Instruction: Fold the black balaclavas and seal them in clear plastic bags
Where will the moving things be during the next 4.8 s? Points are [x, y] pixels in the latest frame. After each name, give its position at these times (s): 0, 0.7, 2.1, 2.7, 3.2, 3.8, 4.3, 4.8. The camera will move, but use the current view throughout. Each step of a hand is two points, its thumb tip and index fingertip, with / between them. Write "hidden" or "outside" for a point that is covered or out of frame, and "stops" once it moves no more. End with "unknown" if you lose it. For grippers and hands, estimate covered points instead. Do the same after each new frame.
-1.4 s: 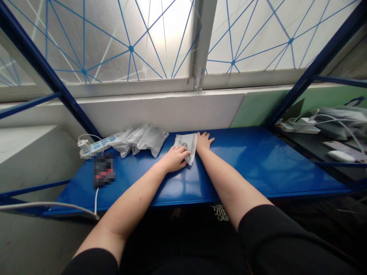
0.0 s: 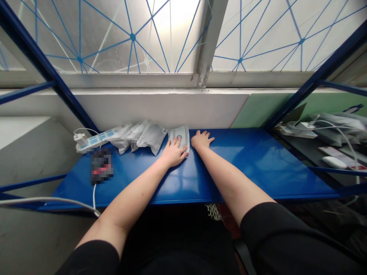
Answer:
left hand: [187, 154]/[187, 148] [183, 150]/[178, 137] [171, 146]/[170, 147] [169, 148]/[168, 149] [171, 144]/[172, 144] [172, 146]/[175, 147] [179, 144]/[178, 137] [183, 154]/[184, 149]
right hand: [198, 136]/[199, 134] [189, 136]/[189, 133] [176, 141]/[176, 141] [193, 132]/[192, 131] [178, 140]/[178, 140] [176, 148]/[171, 145] [184, 143]/[176, 141] [189, 131]/[188, 129]

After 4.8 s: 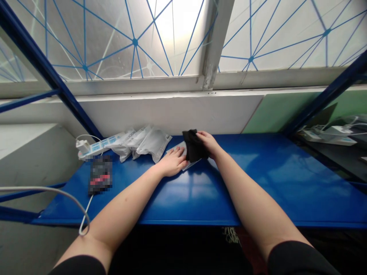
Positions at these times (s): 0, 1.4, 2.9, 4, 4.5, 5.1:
frosted plastic zip bag: [181, 154] [196, 144] [191, 147] stops
black balaclava with white logo: [194, 146] [177, 148] [196, 168] [199, 180] [192, 169] [199, 172]
left hand: [188, 163]/[190, 157] [182, 157]/[181, 156] [177, 153]/[183, 152] [179, 151]/[179, 146] [184, 163]/[181, 160] [180, 164]/[173, 168]
right hand: [194, 137]/[194, 135] [179, 150]/[181, 151] [188, 150]/[194, 151] [191, 187]/[195, 171] [201, 170]/[195, 156] [224, 169]/[220, 161]

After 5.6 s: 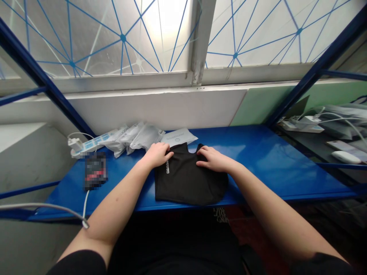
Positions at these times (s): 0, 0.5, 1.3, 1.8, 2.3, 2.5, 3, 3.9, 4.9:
frosted plastic zip bag: [179, 137] [179, 138] [189, 136] stops
black balaclava with white logo: [189, 177] [188, 177] [181, 176] stops
frosted plastic zip bag: [116, 141] [116, 141] [117, 136] [114, 129] [180, 138] [183, 138] [182, 134] [174, 129] [180, 137]
pile of bagged balaclavas: [141, 136] [141, 136] [141, 136] [141, 136] [141, 136] [139, 136] [130, 138] stops
left hand: [173, 154]/[169, 153] [169, 155]/[174, 150] [114, 135]/[107, 131] [105, 131]/[104, 131] [154, 133]/[157, 136] [159, 143]/[161, 140] [151, 142]/[150, 135] [164, 140]/[165, 130] [174, 147]/[176, 148]
right hand: [197, 163]/[197, 157] [186, 148]/[188, 145] [176, 148]/[179, 143] [177, 150]/[176, 142] [184, 134]/[178, 133] [185, 135]/[183, 133] [189, 132]/[186, 132] [174, 151]/[182, 126] [177, 149]/[176, 147]

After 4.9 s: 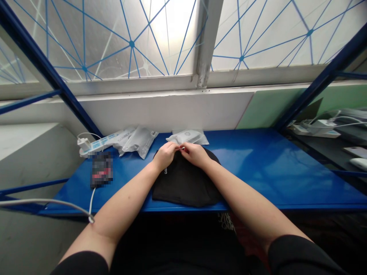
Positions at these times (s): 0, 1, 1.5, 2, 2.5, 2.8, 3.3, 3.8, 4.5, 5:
frosted plastic zip bag: [185, 138] [180, 139] [178, 138] [180, 137] [179, 137] [178, 138] [179, 139] [179, 140] [173, 139] [178, 138]
black balaclava: hidden hidden hidden hidden hidden hidden hidden [178, 149] [177, 170] [179, 172]
left hand: [178, 149]/[180, 149] [165, 143]/[166, 145] [160, 141]/[161, 142] [173, 144]/[171, 147] [175, 146]/[173, 149] [179, 149]/[178, 149] [169, 140]/[168, 140] [167, 142]/[167, 137] [162, 142]/[157, 135] [163, 142]/[160, 131]
right hand: [181, 150]/[180, 148] [194, 140]/[192, 138] [194, 140]/[196, 138] [183, 143]/[183, 144] [184, 145]/[179, 137] [184, 146]/[180, 140] [188, 146]/[182, 138] [186, 149]/[175, 143] [193, 172]/[183, 169] [199, 131]/[195, 137]

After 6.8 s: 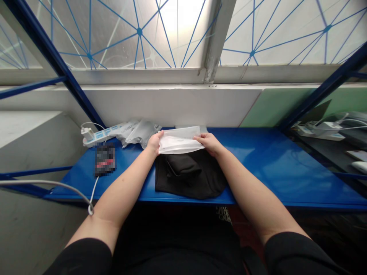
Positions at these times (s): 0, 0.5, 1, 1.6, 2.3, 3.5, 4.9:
frosted plastic zip bag: [180, 141] [177, 137] [177, 133] [185, 130] [193, 132] [196, 130] [196, 130]
left hand: [164, 130]/[170, 132] [160, 127]/[164, 128] [158, 126]/[162, 126] [174, 135]/[172, 136] [169, 135]/[170, 136] [172, 137]/[173, 138] [186, 150]/[187, 149]
right hand: [192, 137]/[194, 140] [192, 139]/[194, 138] [193, 135]/[196, 139] [200, 130]/[200, 135] [209, 131]/[210, 130] [197, 147]/[187, 141] [190, 143]/[193, 145]

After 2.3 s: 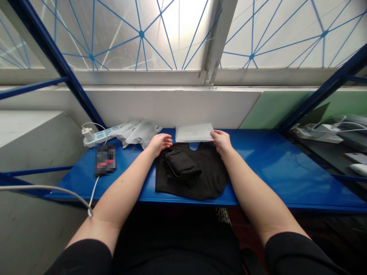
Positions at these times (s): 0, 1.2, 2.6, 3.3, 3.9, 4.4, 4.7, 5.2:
black balaclava: [183, 164] [187, 161] [187, 162] [188, 158] [187, 157] [178, 135] [173, 134] [183, 134]
left hand: [170, 136]/[171, 137] [173, 137]/[173, 139] [186, 151]/[187, 150] [189, 148]/[192, 142] [184, 138]/[188, 136] [157, 123]/[172, 123] [154, 122]/[170, 121] [154, 122]/[157, 124]
right hand: [209, 132]/[210, 131] [197, 148]/[187, 142] [190, 144]/[193, 146] [190, 142]/[191, 130] [195, 138]/[191, 130] [202, 145]/[184, 134] [182, 158]/[180, 136] [208, 144]/[205, 138]

